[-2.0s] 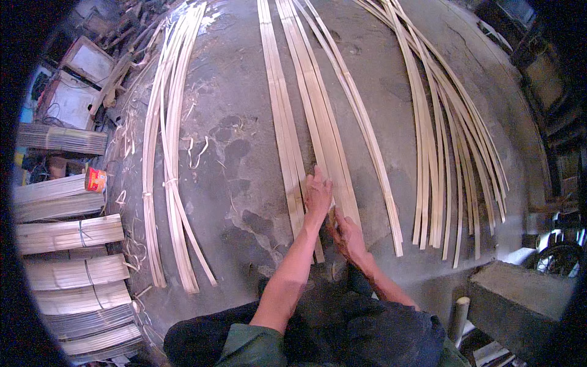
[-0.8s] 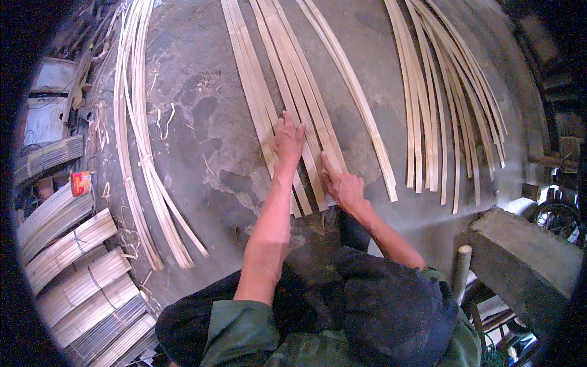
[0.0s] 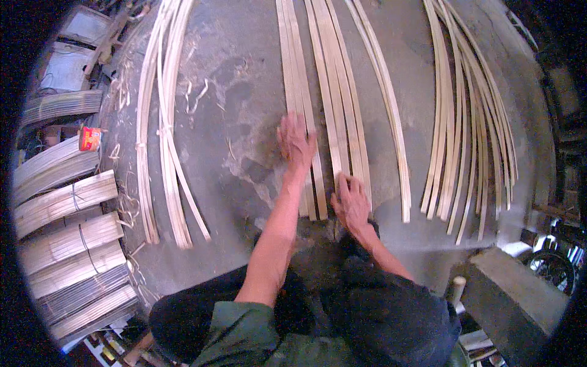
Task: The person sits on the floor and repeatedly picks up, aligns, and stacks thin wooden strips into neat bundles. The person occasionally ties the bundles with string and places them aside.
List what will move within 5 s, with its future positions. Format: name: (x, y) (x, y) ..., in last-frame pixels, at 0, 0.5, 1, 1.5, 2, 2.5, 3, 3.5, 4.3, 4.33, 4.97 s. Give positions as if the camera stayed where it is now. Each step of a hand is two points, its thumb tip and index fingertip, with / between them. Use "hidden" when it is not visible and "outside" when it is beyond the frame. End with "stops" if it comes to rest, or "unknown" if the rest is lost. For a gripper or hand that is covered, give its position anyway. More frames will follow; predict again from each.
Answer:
thin wooden strip: (326, 96) (313, 77) (312, 82) (306, 56) (284, 66) (271, 60) (267, 66) stops
thin wooden strip: (388, 101) (388, 101) (388, 101) (388, 101) (388, 101) (384, 67) (380, 65) (356, 65) (359, 63) (358, 63) (345, 51)
left hand: (312, 131)/(298, 114) (315, 137)/(307, 119) (312, 137)/(306, 118) (310, 117)/(307, 114) (297, 128)/(286, 120) (285, 127)/(276, 119) (321, 135)/(308, 118) (361, 157)/(356, 135) (362, 160)/(361, 136) (362, 160)/(361, 136) (357, 153)/(354, 132)
right hand: (335, 195)/(343, 172) (329, 187)/(334, 168) (325, 188)/(329, 167) (325, 190)/(334, 170) (301, 192)/(304, 173) (393, 171)/(402, 157) (398, 177)/(408, 162) (367, 165)/(376, 149) (374, 170)/(382, 157) (374, 169)/(382, 157) (363, 167)/(371, 150)

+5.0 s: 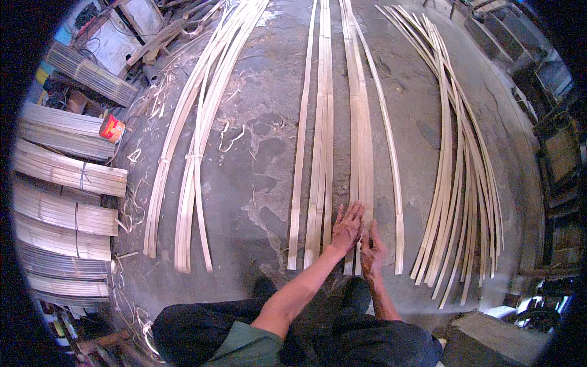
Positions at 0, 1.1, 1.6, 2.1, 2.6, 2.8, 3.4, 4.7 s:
thin wooden strip: (354, 133) (346, 136) (347, 132) (320, 130) (309, 140) (302, 150) (308, 175) (287, 167)
left hand: (361, 223)/(362, 204) (329, 207)/(326, 192) (349, 201)/(343, 198) (320, 192)/(313, 188) (316, 199)/(311, 198) (313, 198)/(305, 193) (311, 202)/(303, 186) (332, 194)/(336, 172)
right hand: (365, 235)/(374, 222) (339, 237)/(347, 223) (338, 240)/(344, 227) (317, 240)/(319, 220) (310, 249)/(313, 228) (307, 247)/(310, 226) (314, 240)/(318, 221) (303, 253)/(310, 230)

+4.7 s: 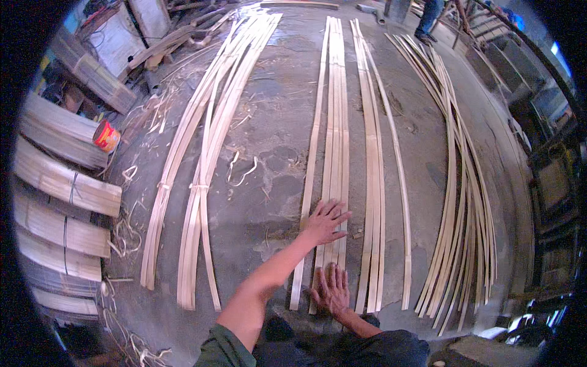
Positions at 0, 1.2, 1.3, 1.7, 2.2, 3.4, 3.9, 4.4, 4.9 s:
thin wooden strip: (314, 147) (301, 175) (302, 175) (298, 196) (302, 211) (308, 211) (310, 216) (308, 184) (308, 184)
thin wooden strip: (370, 156) (370, 156) (370, 156) (370, 156) (370, 156) (370, 156) (370, 156) (381, 191) (352, 179)
left hand: (345, 233)/(350, 212) (307, 254)/(292, 237) (310, 256)/(297, 240) (301, 248)/(294, 235) (307, 248)/(297, 232) (310, 250)/(300, 231) (309, 249)/(299, 232) (339, 268)/(336, 245) (335, 268)/(338, 250)
right hand: (313, 290)/(322, 268) (319, 286)/(325, 266) (321, 287)/(328, 268) (319, 291)/(324, 272) (317, 293)/(317, 276) (316, 293)/(316, 276) (325, 291)/(328, 272) (367, 279)/(380, 265) (351, 277)/(359, 262)

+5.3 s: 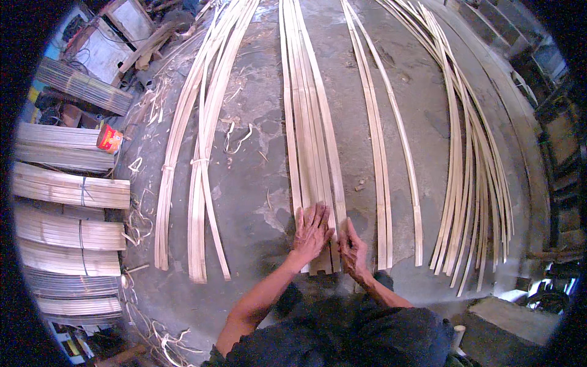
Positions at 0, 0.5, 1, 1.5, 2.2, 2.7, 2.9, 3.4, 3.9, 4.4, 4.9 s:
thin wooden strip: (291, 133) (291, 133) (291, 133) (289, 131) (290, 138) (291, 159) (291, 167) (291, 173) (288, 158) (288, 129) (288, 129)
thin wooden strip: (329, 133) (327, 131) (317, 131) (277, 131) (280, 137) (283, 158) (283, 165) (282, 171) (280, 157) (276, 144) (282, 129)
left hand: (332, 229)/(328, 208) (330, 227)/(324, 207) (306, 217)/(292, 203) (290, 201)/(280, 193) (296, 209)/(284, 202) (296, 206)/(285, 198) (296, 206)/(284, 198) (296, 206)/(284, 195) (294, 213)/(280, 199) (298, 215)/(284, 200) (343, 220)/(336, 198)
right hand: (342, 235)/(349, 218) (343, 237)/(350, 220) (336, 240)/(343, 220) (302, 227)/(310, 210) (300, 239)/(308, 222) (302, 240)/(306, 217) (303, 242)/(306, 219) (307, 244)/(312, 219) (307, 246)/(312, 220) (315, 241)/(319, 218) (373, 234)/(383, 217)

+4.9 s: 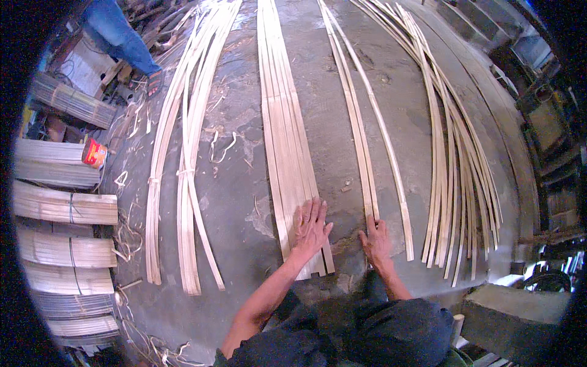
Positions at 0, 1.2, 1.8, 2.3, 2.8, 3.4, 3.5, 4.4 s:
thin wooden strip: (357, 133) (358, 129) (315, 134) (314, 133) (312, 131) (315, 148) (314, 153) (309, 135)
left hand: (332, 222)/(323, 201) (324, 221)/(316, 200) (323, 221)/(315, 202) (323, 221)/(315, 201) (323, 221)/(314, 200) (321, 221)/(315, 202) (319, 219)/(315, 201) (327, 223)/(323, 203)
right hand: (363, 234)/(371, 217) (365, 236)/(376, 219) (333, 232)/(341, 215) (333, 236)/(339, 219) (331, 237)/(338, 219) (329, 240)/(335, 220) (329, 241)/(335, 220) (379, 225)/(385, 214)

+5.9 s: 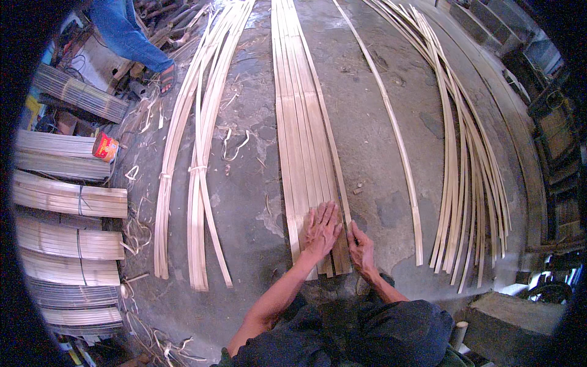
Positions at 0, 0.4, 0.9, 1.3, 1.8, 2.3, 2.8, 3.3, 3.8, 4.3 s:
thin wooden strip: (330, 133) (328, 135) (331, 138) (333, 139) (320, 133) (276, 145) (270, 144) (272, 144) (274, 181) (279, 183)
right hand: (350, 234)/(354, 221) (349, 236)/(354, 221) (348, 232)/(350, 221) (349, 230)/(350, 219) (346, 235)/(350, 220) (322, 255)/(319, 244) (325, 256)/(322, 246) (360, 234)/(358, 224) (413, 223)/(423, 211) (413, 225)/(420, 214)

